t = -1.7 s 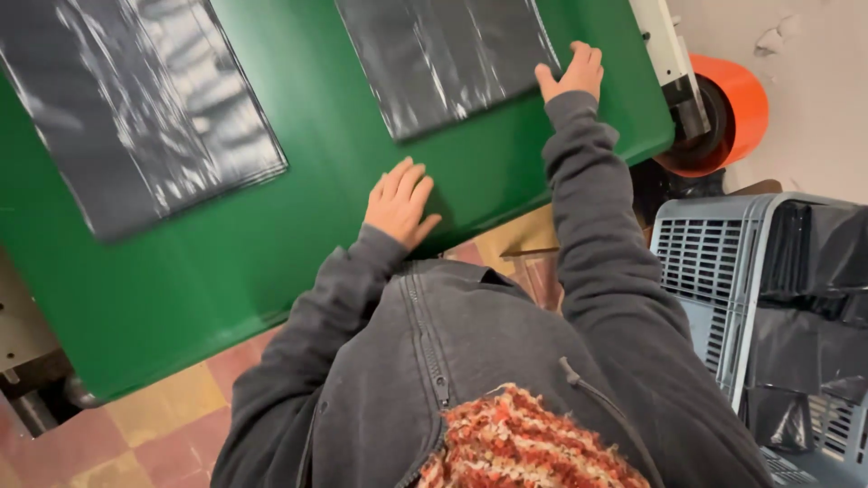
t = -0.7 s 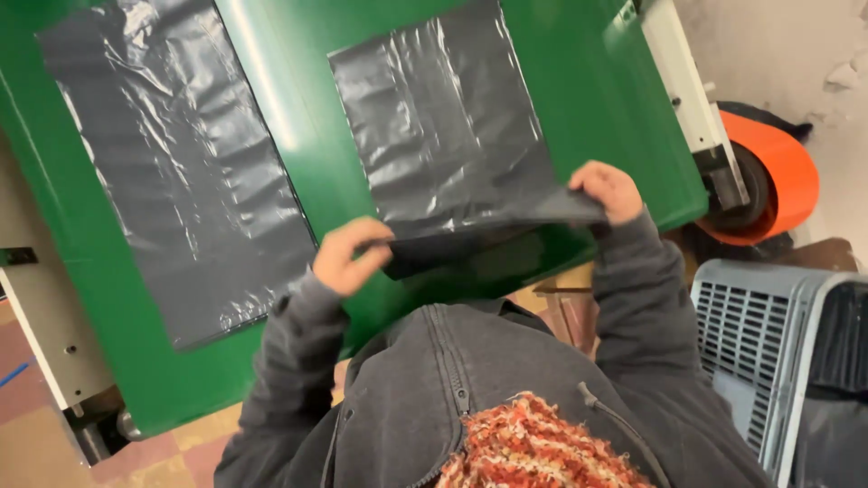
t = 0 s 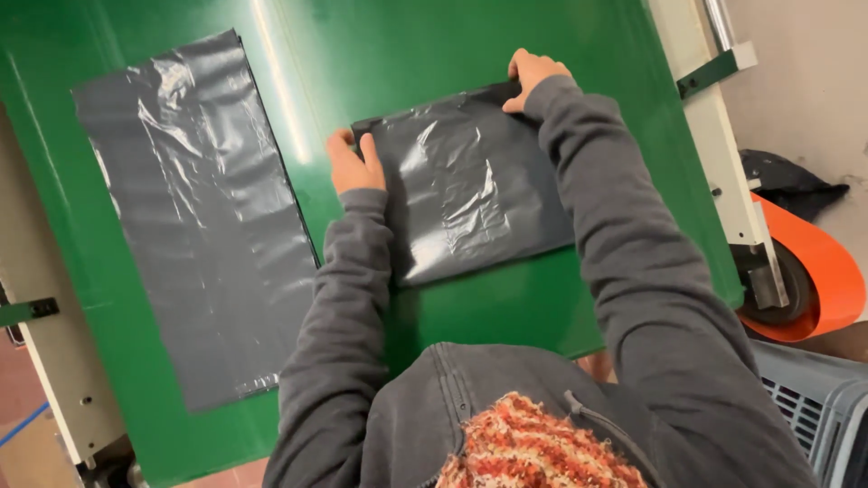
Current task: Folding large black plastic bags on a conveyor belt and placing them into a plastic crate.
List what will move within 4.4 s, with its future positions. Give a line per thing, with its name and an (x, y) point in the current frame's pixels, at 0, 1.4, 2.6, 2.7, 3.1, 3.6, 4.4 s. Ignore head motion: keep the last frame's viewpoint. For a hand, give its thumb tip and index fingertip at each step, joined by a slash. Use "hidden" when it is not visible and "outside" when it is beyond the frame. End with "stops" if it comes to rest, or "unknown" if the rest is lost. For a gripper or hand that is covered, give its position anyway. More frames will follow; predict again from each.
black plastic bag: (461, 183) (539, 236) (537, 223) stops
black plastic bag: (197, 217) (197, 217) (225, 272) (246, 281) (301, 261) (300, 234) (287, 302)
left hand: (371, 138)/(356, 136) (494, 233)/(492, 251) (315, 364)/(307, 356) (292, 393)/(289, 385) (213, 262)/(208, 253) (225, 217)/(197, 210) (266, 350)/(256, 335)
right hand: (504, 102)/(514, 64) (553, 275)/(545, 270) (346, 350)/(330, 341) (373, 360)/(365, 354) (369, 215)/(371, 200) (333, 166)/(329, 142) (351, 313)/(328, 302)

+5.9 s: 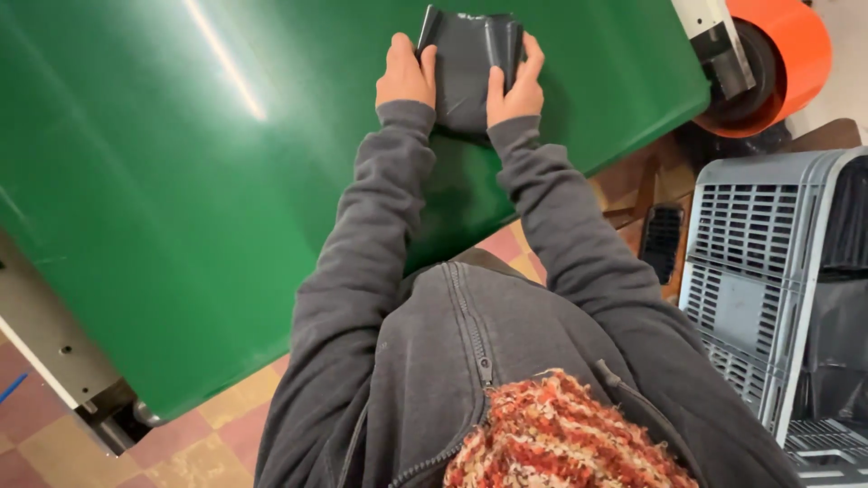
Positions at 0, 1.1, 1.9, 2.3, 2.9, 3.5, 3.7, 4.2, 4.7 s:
black plastic bag: (468, 84) (509, 178) hidden hidden hidden hidden hidden hidden hidden
black plastic bag: (465, 68) (564, 176) hidden hidden hidden hidden hidden hidden hidden
black plastic bag: hidden hidden hidden hidden outside (496, 27) (498, 38) (494, 62) (453, 53)
left hand: (432, 47)/(409, 52) (552, 179)/(574, 157) (534, 233)/(511, 237) (460, 223)/(444, 248) (483, 202)/(467, 195) (517, 187)/(508, 134) (522, 198)/(507, 142) (479, 208)/(479, 198) (350, 6)/(335, 7)
right hand: (495, 68)/(530, 33) (572, 180)/(587, 139) outside (590, 124)/(597, 107) (606, 19)/outside (601, 66)/(654, 36) (602, 87)/(638, 62) (652, 85)/(652, 54) outside

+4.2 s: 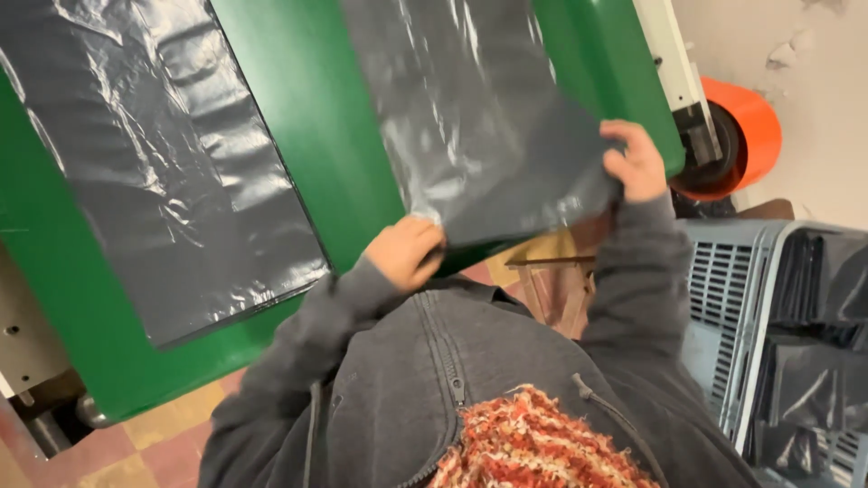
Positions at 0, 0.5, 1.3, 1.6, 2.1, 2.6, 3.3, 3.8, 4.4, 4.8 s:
black plastic bag: (468, 115) (434, 100) (431, 137) (451, 147) (472, 139) (497, 156) (447, 168) stops
black plastic bag: (163, 149) (163, 149) (163, 149) (163, 149) (163, 149) (163, 149) (143, 192) (98, 189) (194, 130) (200, 122)
left hand: (434, 248)/(436, 238) (339, 42)/(325, 41) (302, 109)/(363, 100) (352, 147)/(354, 131) (422, 207)/(421, 200) (465, 137)/(453, 145) (296, 288)/(253, 247) (233, 286)/(212, 268) (74, 95)/(64, 91) (68, 74)/(58, 76)
right hand: (606, 158)/(608, 131) outside/(511, 17) (505, 101)/(497, 94) (529, 159)/(520, 149) (489, 205)/(478, 176) (520, 178)/(514, 164) (313, 225)/(300, 203) (275, 249)/(250, 244) (266, 59)/(260, 30) (236, 48)/(233, 12)

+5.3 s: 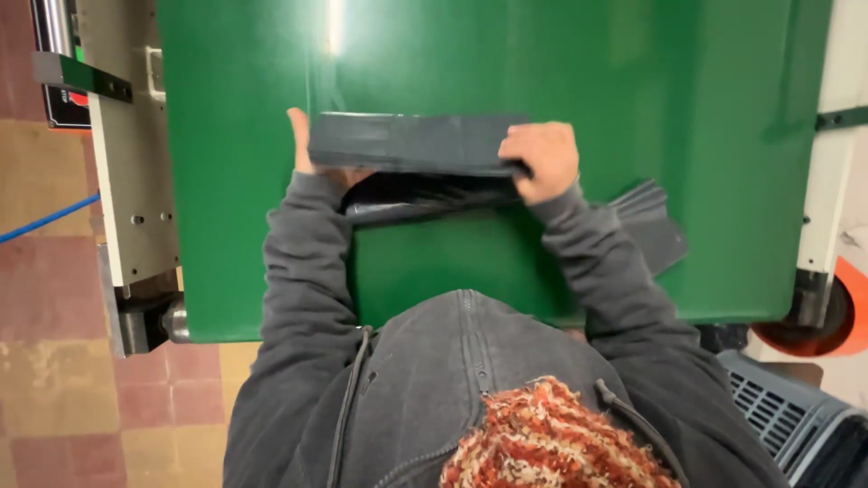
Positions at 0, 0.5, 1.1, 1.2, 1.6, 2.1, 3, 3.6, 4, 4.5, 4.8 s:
black plastic bag: (648, 230) (648, 230) (648, 230) (648, 230) (648, 230) (645, 274) (749, 406) outside outside hidden hidden
black plastic bag: (427, 163) (429, 181) (471, 213) (475, 213) (523, 244) (662, 271) (758, 411) outside outside hidden hidden
left hand: (292, 106)/(368, 118) (374, 230)/(367, 216) (443, 194)/(418, 199) (453, 194)/(428, 192) (504, 231)/(492, 225) (637, 225)/(620, 216) (770, 423)/(803, 413) (692, 393)/(710, 385) (676, 390)/(691, 382) (647, 368)/(653, 350) (630, 360)/(644, 321)
right hand: (513, 159)/(505, 148) (469, 227)/(454, 195) (488, 230)/(478, 226) (490, 226)/(484, 228) (523, 252)/(539, 239) (687, 281)/(737, 280) (773, 461)/(786, 451) outside outside (827, 384)/(849, 375) (729, 269)/(778, 268)

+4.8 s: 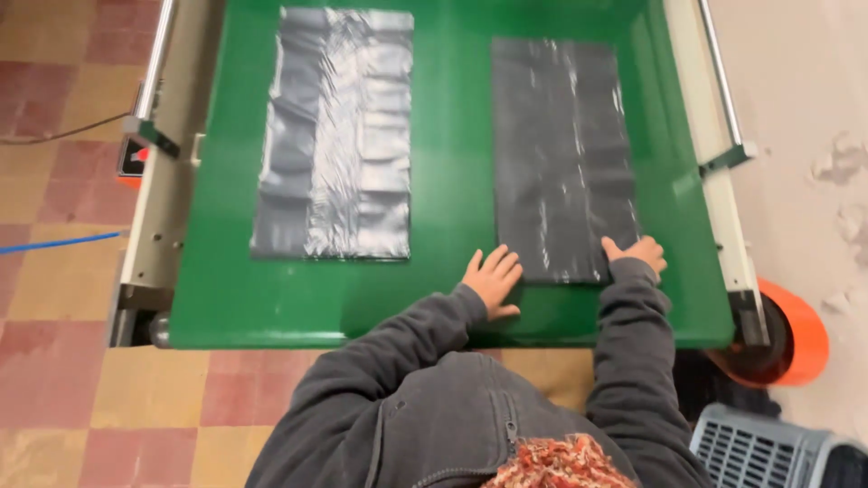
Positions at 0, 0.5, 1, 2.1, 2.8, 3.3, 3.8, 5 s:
black plastic bag: (562, 160) (546, 165) (537, 189) (510, 184) (548, 230) (562, 248) (524, 217) (524, 217)
black plastic bag: (336, 133) (336, 133) (336, 133) (336, 133) (336, 133) (336, 133) (336, 133) (264, 111)
left hand: (515, 309)/(518, 265) (518, 309)/(516, 266) (476, 311)/(477, 298) (459, 174)/(473, 180) (492, 276)/(493, 253) (532, 230)/(522, 237) (433, 248)/(416, 215) (243, 145)/(243, 137)
right hand: (604, 241)/(645, 238) (615, 260)/(637, 264) (655, 277)/(655, 272) (550, 149)/(553, 133) (573, 275)/(569, 253) (570, 278)/(567, 265) (512, 248)/(525, 230) (397, 154)/(401, 149)

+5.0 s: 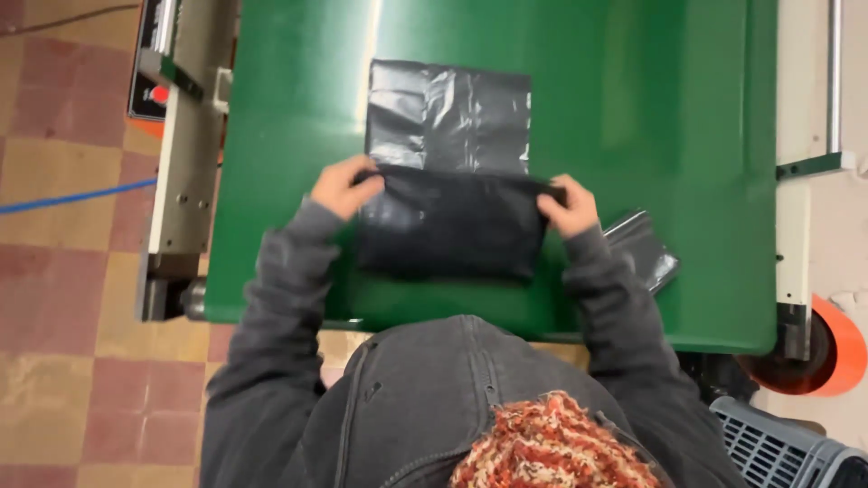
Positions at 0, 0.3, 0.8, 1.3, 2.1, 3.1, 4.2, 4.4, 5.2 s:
black plastic bag: (640, 252) (640, 252) (640, 252) (640, 252) (640, 252) (579, 258) outside outside hidden
black plastic bag: (450, 176) (446, 142) (436, 141) (435, 184) (467, 214) (616, 258) outside outside hidden
left hand: (380, 184)/(377, 172) (376, 70)/(365, 65) (418, 104)/(417, 107) (337, 150)/(360, 148) (437, 184)/(421, 201) (601, 235)/(588, 225) (646, 383)/(659, 368) (623, 366)/(631, 352) (561, 316)/(562, 309)
right hand: (540, 199)/(544, 192) (516, 89)/(525, 86) (490, 98)/(496, 84) (497, 213)/(490, 204) (483, 245)/(480, 234) (646, 265)/(677, 261) outside outside (823, 388)/(830, 383)

